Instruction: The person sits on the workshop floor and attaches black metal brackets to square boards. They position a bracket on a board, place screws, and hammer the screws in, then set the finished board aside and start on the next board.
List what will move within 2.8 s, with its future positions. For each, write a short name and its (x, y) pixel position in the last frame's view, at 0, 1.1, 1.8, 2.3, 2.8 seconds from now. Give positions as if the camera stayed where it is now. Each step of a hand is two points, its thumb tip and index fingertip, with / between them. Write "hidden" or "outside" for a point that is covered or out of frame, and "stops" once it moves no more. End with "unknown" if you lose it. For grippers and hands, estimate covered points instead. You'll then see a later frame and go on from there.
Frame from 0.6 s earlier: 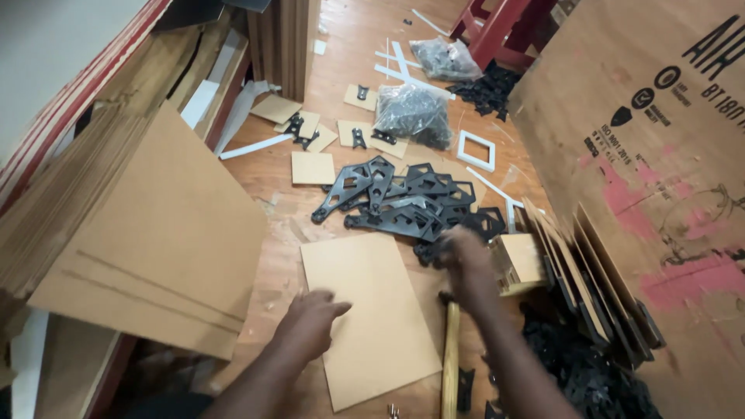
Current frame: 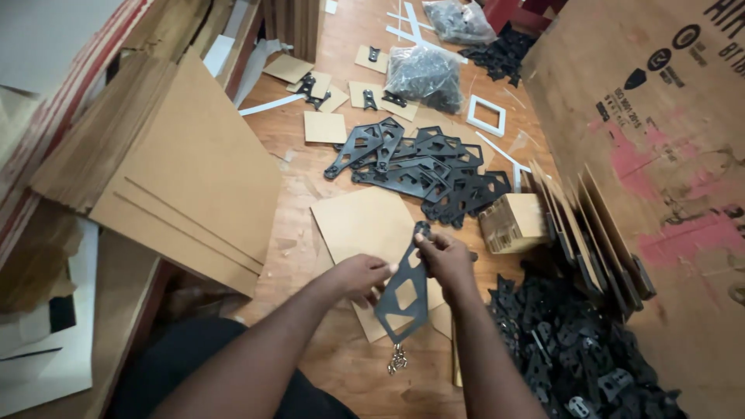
long black metal bracket: (405, 291) (382, 292) stops
left hand: (390, 267)/(387, 268) (372, 292)/(369, 276) (367, 311)/(370, 275) stops
right hand: (418, 237)/(417, 243) (396, 308)/(403, 301) (395, 308)/(402, 305) (395, 311)/(403, 306) (389, 329)/(403, 304)

